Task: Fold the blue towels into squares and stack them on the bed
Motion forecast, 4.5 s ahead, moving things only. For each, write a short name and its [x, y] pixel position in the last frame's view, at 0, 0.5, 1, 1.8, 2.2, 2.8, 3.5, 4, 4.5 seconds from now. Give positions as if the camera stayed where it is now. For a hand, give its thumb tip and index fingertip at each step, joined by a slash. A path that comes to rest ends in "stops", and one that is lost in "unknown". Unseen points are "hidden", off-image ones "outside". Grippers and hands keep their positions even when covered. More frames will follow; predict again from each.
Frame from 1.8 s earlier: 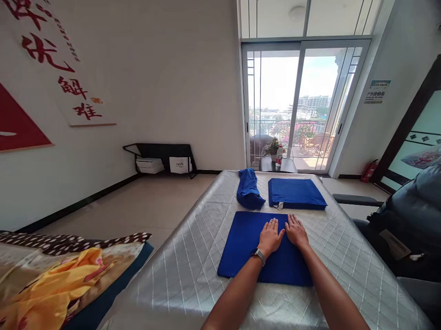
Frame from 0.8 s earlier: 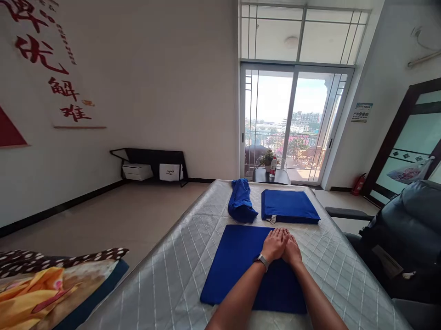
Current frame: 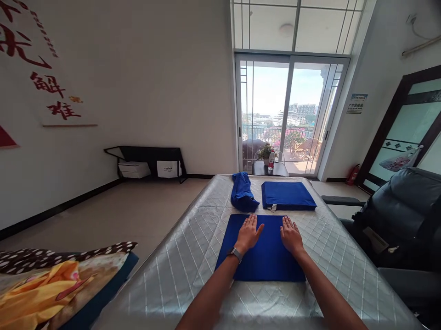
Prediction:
left hand: [262, 225]/[257, 216] [278, 238]/[272, 229] [240, 246]/[233, 235] [293, 263]/[289, 246] [235, 265]/[229, 248] [227, 275]/[228, 255] [240, 269]/[233, 252] [235, 275]/[228, 256] [285, 271]/[279, 249]
right hand: [281, 228]/[283, 218] [283, 238]/[284, 227] [284, 238]/[285, 227] [288, 263]/[286, 248] [286, 261]/[286, 246] [291, 277]/[289, 261] [294, 278]/[289, 260] [295, 280]/[290, 260] [292, 277]/[290, 260]

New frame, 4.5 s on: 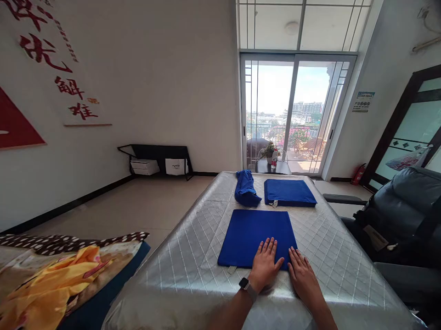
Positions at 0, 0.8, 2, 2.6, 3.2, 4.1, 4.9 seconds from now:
left hand: [283, 259]/[279, 240] [245, 259]/[231, 242] [259, 244]/[251, 232] [237, 245]/[227, 234] [276, 235]/[270, 224] [241, 231]/[233, 223] [287, 222]/[283, 213]
right hand: [290, 265]/[288, 251] [291, 266]/[289, 253] [284, 248]/[285, 235] [283, 235]/[285, 225] [283, 235]/[284, 225] [279, 218]/[282, 211] [282, 222]/[281, 213]

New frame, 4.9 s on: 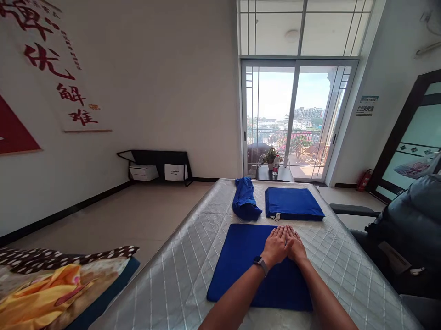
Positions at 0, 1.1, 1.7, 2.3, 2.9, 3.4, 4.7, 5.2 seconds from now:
left hand: [291, 242]/[287, 230] [255, 229]/[247, 221] [264, 235]/[258, 226] [243, 233]/[236, 225] [290, 252]/[285, 238] [242, 247]/[234, 236] [237, 278]/[232, 257] [262, 287]/[256, 261]
right hand: [285, 240]/[284, 228] [282, 236]/[285, 226] [282, 236]/[285, 227] [284, 241]/[286, 230] [286, 252]/[285, 239] [284, 249]/[287, 237] [287, 267]/[290, 252] [289, 295]/[291, 273]

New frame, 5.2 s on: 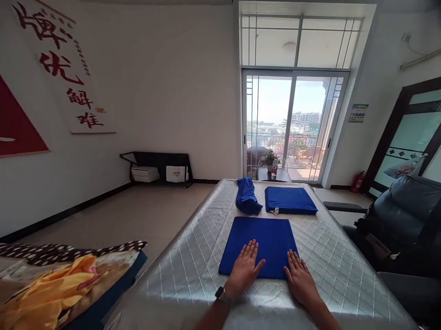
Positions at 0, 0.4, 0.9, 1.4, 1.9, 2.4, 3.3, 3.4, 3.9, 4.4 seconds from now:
left hand: [264, 262]/[258, 245] [274, 273]/[271, 254] [241, 269]/[231, 252] [243, 270]/[231, 252] [274, 263]/[269, 246] [260, 255]/[252, 242] [244, 259]/[235, 244] [244, 258]/[235, 244] [290, 245]/[288, 234] [246, 236]/[240, 227]
right hand: [286, 270]/[288, 255] [286, 269]/[288, 254] [286, 269]/[288, 255] [285, 261]/[288, 248] [285, 257]/[288, 244] [285, 256]/[287, 244] [281, 239]/[285, 230] [281, 240]/[285, 231] [284, 244]/[284, 232] [280, 239]/[284, 230]

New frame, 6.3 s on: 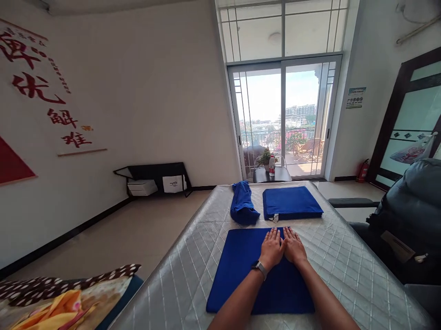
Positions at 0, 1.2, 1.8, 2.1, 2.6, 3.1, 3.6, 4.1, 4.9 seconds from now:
left hand: [286, 241]/[281, 231] [284, 239]/[280, 230] [267, 239]/[263, 231] [241, 239]/[238, 230] [239, 239]/[234, 231] [238, 241]/[234, 231] [289, 250]/[286, 237] [257, 250]/[254, 238] [240, 250]/[234, 240]
right hand: [282, 240]/[284, 230] [282, 240]/[284, 229] [281, 239]/[284, 228] [281, 239]/[284, 228] [280, 239]/[284, 228] [280, 245]/[284, 235] [284, 248]/[283, 235] [282, 245]/[285, 234] [282, 250]/[286, 238]

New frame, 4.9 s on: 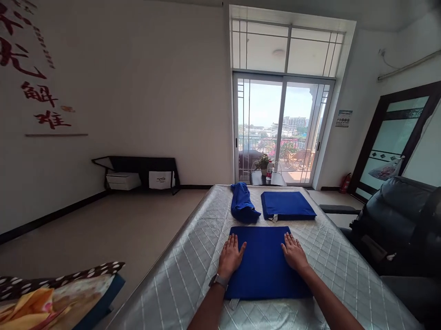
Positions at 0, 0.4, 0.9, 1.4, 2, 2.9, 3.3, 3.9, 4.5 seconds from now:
left hand: [245, 245]/[237, 236] [245, 242]/[236, 235] [295, 257]/[287, 245] [242, 258]/[236, 246] [241, 256]/[232, 245] [266, 269]/[258, 254] [244, 278]/[235, 260] [243, 281]/[232, 263] [290, 286]/[285, 265]
right hand: [283, 245]/[285, 236] [284, 251]/[287, 240] [288, 255]/[287, 242] [285, 252]/[287, 241] [287, 264]/[290, 250] [288, 264]/[290, 250] [288, 264]/[290, 250] [290, 280]/[292, 263] [291, 281]/[293, 264]

